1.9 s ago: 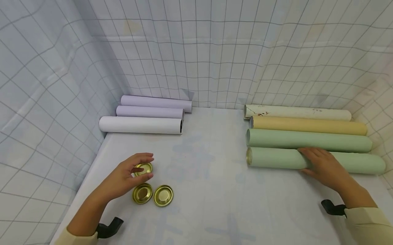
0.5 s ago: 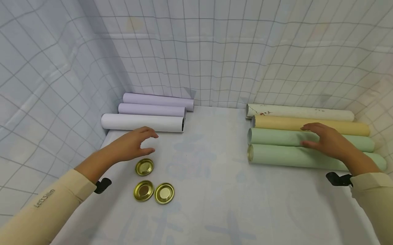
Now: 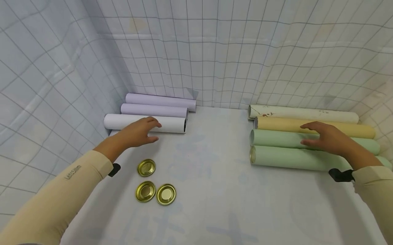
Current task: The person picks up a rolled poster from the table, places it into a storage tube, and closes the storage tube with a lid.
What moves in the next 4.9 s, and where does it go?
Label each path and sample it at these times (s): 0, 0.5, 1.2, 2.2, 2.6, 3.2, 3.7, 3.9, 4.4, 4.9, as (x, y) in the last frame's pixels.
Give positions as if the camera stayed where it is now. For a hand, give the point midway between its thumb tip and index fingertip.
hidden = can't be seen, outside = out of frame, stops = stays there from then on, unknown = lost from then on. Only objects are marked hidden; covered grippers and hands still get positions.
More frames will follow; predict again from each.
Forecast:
white rolled poster: (146, 123) (146, 124) (146, 123) (146, 125) (146, 126) (145, 127) (146, 129) (145, 134) (145, 149) (141, 158)
left hand: (153, 133) (150, 126) (151, 124) (151, 125) (151, 127) (151, 128) (153, 131) (153, 137) (152, 151) (149, 160)
right hand: (294, 135) (294, 139) (292, 140) (289, 139) (289, 139) (287, 139) (286, 140) (286, 140) (285, 141) (288, 137)

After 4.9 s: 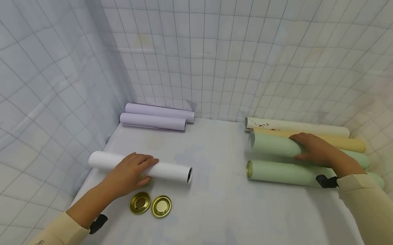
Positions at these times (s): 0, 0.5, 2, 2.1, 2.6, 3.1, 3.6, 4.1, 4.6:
white rolled poster: (141, 167) (149, 168) (154, 162) (155, 162) (161, 163) (165, 164) (166, 165) stops
light green storage tube: (308, 150) (325, 152) (307, 176) (307, 176) (302, 178) (302, 179) (301, 179) (300, 180) (298, 180)
left hand: (148, 169) (155, 171) (162, 164) (163, 164) (170, 165) (174, 166) (174, 168) (174, 169) (177, 170)
right hand: (284, 148) (295, 152) (279, 175) (277, 176) (272, 177) (270, 178) (270, 178) stops

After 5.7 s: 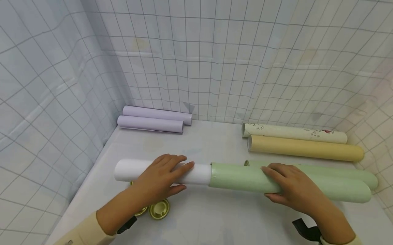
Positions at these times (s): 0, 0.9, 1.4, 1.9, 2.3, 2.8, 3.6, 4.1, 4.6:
white rolled poster: (172, 172) (181, 171) (191, 175) (200, 176) (201, 177) (201, 175) (201, 180) (202, 183) (203, 185)
light green storage tube: (289, 182) (294, 183) (293, 186) (291, 186) (288, 185) (292, 185) (289, 187) (285, 188) (283, 189)
left hand: (182, 176) (140, 169) (153, 172) (171, 177) (181, 178) (168, 173) (182, 182) (192, 186) (196, 188)
right hand: (258, 181) (264, 182) (261, 184) (260, 184) (258, 184) (261, 184) (257, 186) (253, 188) (252, 189)

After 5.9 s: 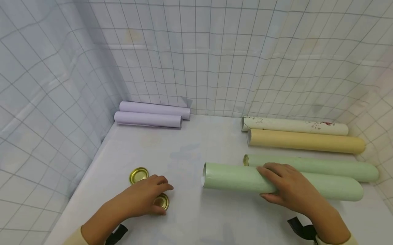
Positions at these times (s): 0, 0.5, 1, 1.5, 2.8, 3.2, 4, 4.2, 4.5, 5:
light green storage tube: (282, 182) (282, 183) (281, 184) (281, 185) (277, 186) (276, 187) (276, 186) (276, 188) (276, 188) (271, 186)
gold metal lid: (161, 202) (160, 204) (160, 207) (159, 206) (184, 183) (193, 184) (197, 187) (197, 188) (196, 185) (193, 182)
left hand: (164, 201) (158, 207) (158, 208) (158, 207) (181, 182) (189, 182) (192, 185) (192, 186) (192, 184) (191, 182)
right hand: (253, 181) (253, 181) (253, 183) (253, 184) (250, 185) (248, 187) (248, 187) (247, 188) (247, 187) (244, 186)

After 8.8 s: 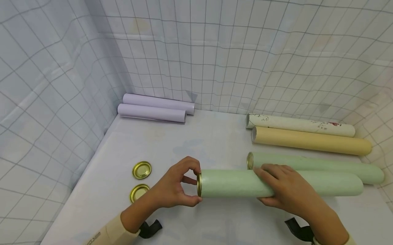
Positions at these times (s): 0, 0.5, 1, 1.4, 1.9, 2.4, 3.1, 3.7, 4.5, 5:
light green storage tube: (281, 184) (281, 184) (281, 182) (282, 179) (276, 180) (281, 179) (281, 177) (289, 174) (278, 175) (303, 162)
gold metal lid: (200, 184) (200, 186) (201, 177) (200, 176) (198, 177) (197, 172) (196, 168) (196, 166) (202, 167) (227, 156)
left hand: (195, 187) (195, 187) (196, 180) (195, 179) (193, 180) (191, 174) (190, 168) (191, 169) (195, 170) (187, 172)
right hand: (250, 182) (251, 183) (252, 180) (254, 177) (256, 179) (260, 177) (256, 174) (257, 171) (259, 174) (277, 161)

